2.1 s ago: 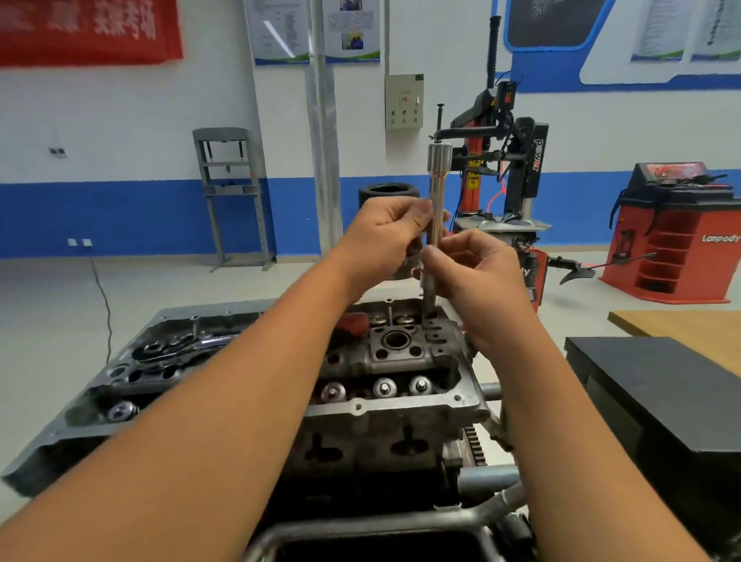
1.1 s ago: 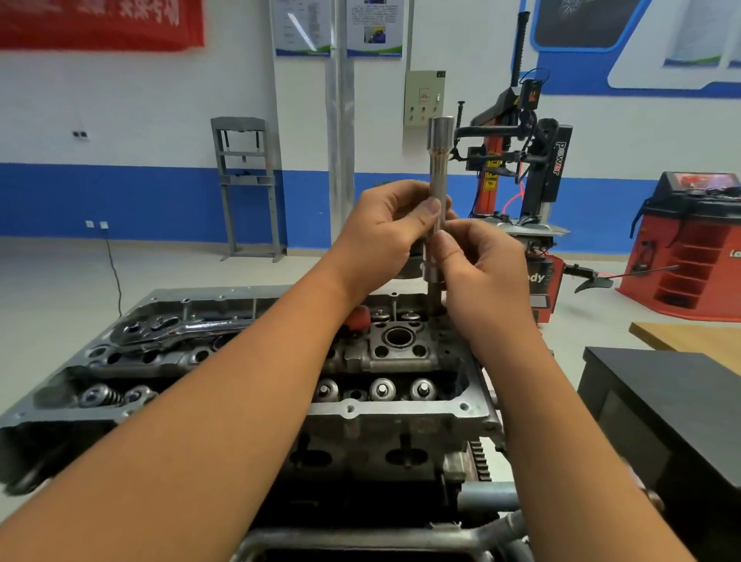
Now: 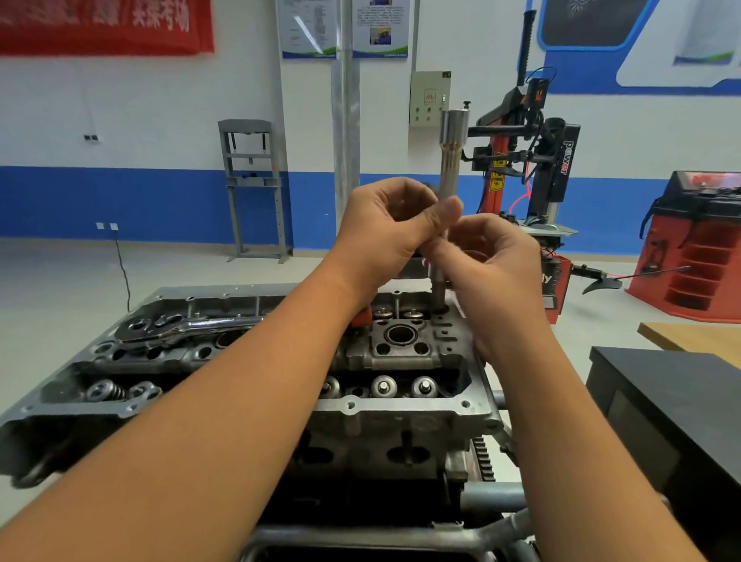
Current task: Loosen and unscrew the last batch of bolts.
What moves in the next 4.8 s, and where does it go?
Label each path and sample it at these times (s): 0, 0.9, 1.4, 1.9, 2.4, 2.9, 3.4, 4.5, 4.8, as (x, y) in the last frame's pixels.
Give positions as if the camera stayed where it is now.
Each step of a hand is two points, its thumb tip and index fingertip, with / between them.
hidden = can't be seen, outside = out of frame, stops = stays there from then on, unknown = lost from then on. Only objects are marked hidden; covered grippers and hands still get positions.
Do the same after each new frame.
left hand: (448, 207)/(442, 213) (443, 202)/(448, 203) (433, 196)/(448, 210) (445, 200)/(442, 205) (432, 194)/(450, 206) (442, 203)/(449, 210) (451, 191)/(462, 213) (449, 202)/(443, 207) (433, 195)/(444, 206)
right hand: (427, 230)/(437, 231) (433, 230)/(442, 230) (442, 230)/(445, 227) (431, 230)/(435, 227) (434, 237)/(435, 227) (450, 224)/(434, 227) (425, 240)/(442, 234) (429, 231)/(439, 231) (431, 230)/(431, 229)

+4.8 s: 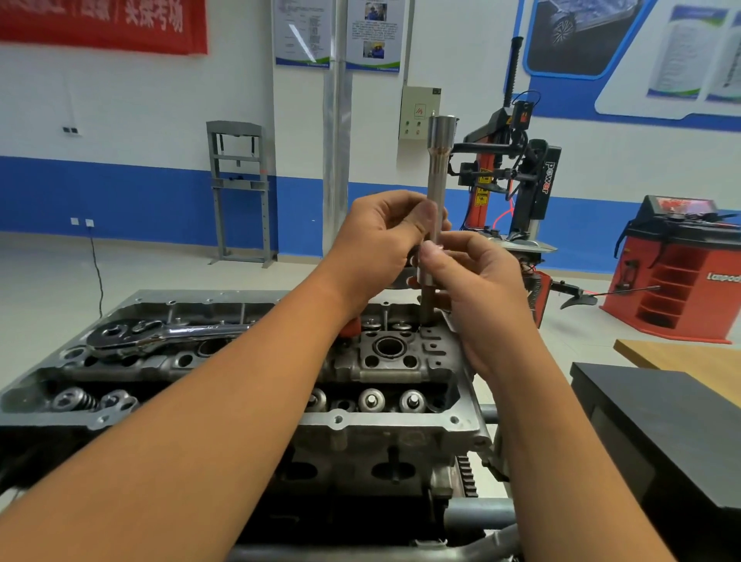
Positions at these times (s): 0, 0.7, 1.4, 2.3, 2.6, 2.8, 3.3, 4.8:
chrome socket extension bar with bit: (434, 219) (433, 218) (442, 217) (436, 216) (430, 216) (433, 216) (444, 216) (450, 213)
left hand: (425, 208)/(436, 220) (426, 208)/(440, 222) (426, 218)/(443, 226) (434, 210)/(442, 224) (429, 211)/(441, 222) (441, 211)/(441, 216) (429, 210)/(448, 217) (448, 212)/(457, 220)
right hand: (423, 243)/(423, 242) (433, 245)/(427, 244) (445, 243)/(428, 241) (425, 245)/(436, 240) (433, 246)/(424, 237) (420, 248)/(424, 242) (436, 246)/(428, 236) (432, 239)/(440, 234)

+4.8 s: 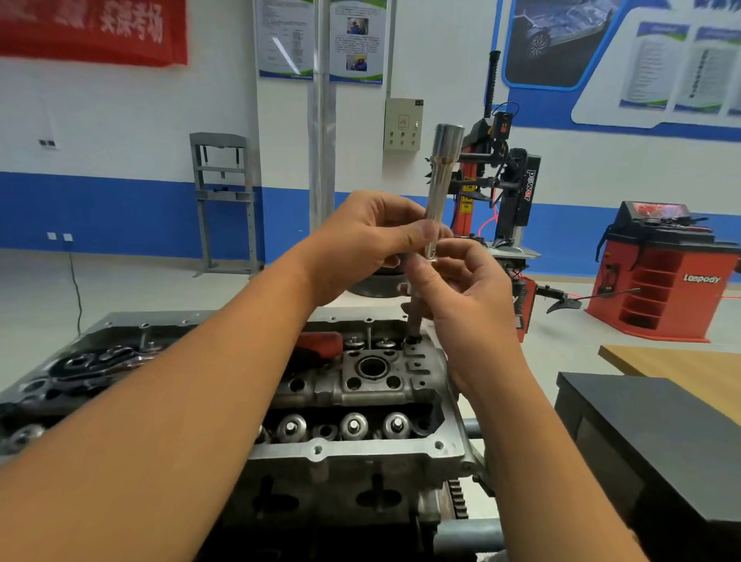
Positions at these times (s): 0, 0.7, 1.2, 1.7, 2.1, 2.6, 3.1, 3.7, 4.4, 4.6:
chrome socket extension bar with bit: (431, 229) (414, 230) (417, 228) (416, 229) (414, 228) (423, 228) (418, 229) (416, 229) stops
left hand: (428, 228)/(438, 235) (413, 228)/(427, 211) (423, 236)/(417, 219) (421, 225)/(421, 223) (426, 242)/(411, 221) (427, 240)/(416, 230) (419, 234)/(418, 227) (419, 237)/(422, 221) (407, 223)/(424, 213) (421, 233)/(409, 215)
right hand: (413, 256)/(422, 250) (410, 262)/(398, 264) (391, 270)/(400, 275) (397, 266)/(407, 273) (403, 257)/(418, 271) (391, 265)/(415, 273) (402, 257)/(413, 272) (390, 269)/(404, 271) (401, 265)/(406, 263) (392, 267)/(414, 271)

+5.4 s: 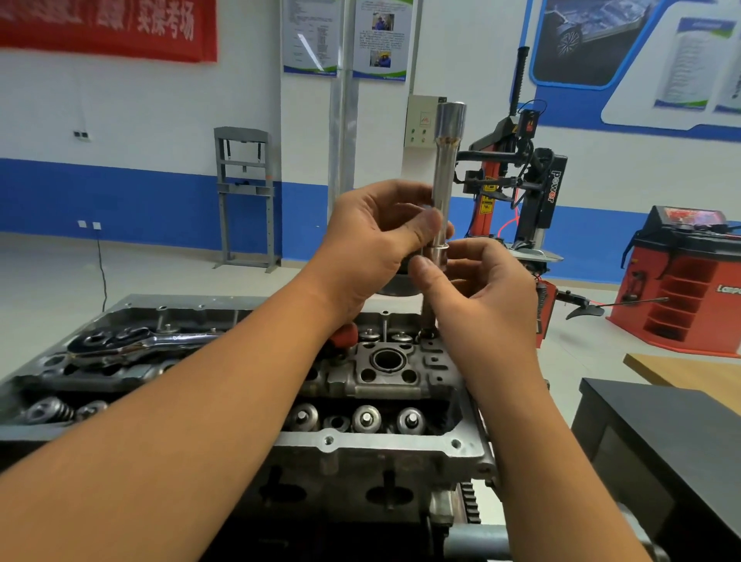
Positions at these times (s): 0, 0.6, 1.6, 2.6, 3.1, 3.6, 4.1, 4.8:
left hand: (440, 219)/(440, 202) (432, 213)/(438, 208) (446, 226)/(431, 214) (435, 221)/(447, 205) (438, 224)/(440, 215) (444, 229)/(433, 218) (442, 218)/(440, 193) (445, 222)/(428, 213)
right hand: (417, 256)/(438, 254) (426, 252)/(427, 260) (414, 258)/(431, 267) (427, 251)/(417, 268) (419, 251)/(432, 264) (422, 248)/(440, 260) (428, 248)/(426, 263) (419, 249)/(435, 255)

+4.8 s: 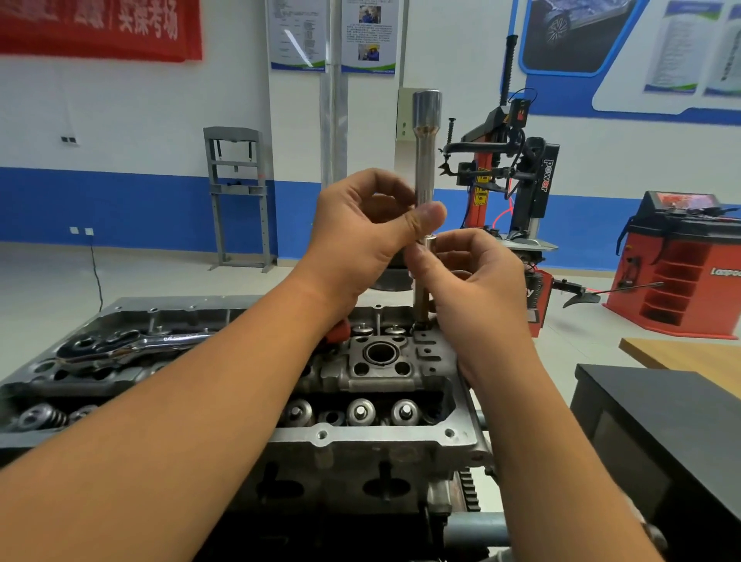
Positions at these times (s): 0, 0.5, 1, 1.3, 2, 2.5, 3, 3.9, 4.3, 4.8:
chrome socket extension bar with bit: (424, 207) (441, 209) (434, 208) (434, 208) (432, 207) (424, 207) (426, 207) (425, 208) (428, 207) (422, 208)
left hand: (432, 212)/(416, 203) (424, 215)/(434, 199) (429, 213)/(418, 207) (430, 214)/(415, 191) (425, 221)/(430, 194) (436, 217)/(425, 198) (428, 219)/(422, 206) (431, 215)/(425, 203) (428, 225)/(425, 205) (428, 226)/(420, 209)

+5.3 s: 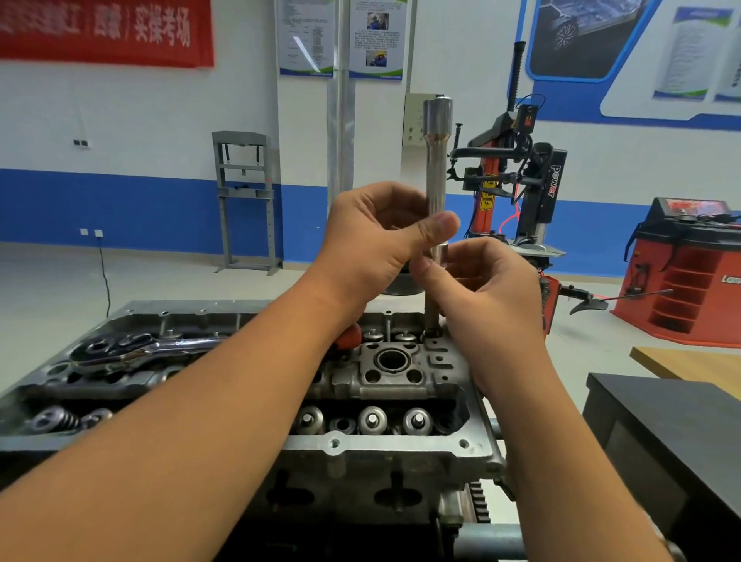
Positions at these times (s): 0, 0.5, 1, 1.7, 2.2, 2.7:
left hand: (449, 223)/(433, 213) (447, 229)/(433, 217) (447, 226)/(440, 206) (442, 227)/(433, 208) (446, 218)/(432, 210) (431, 209)/(441, 200)

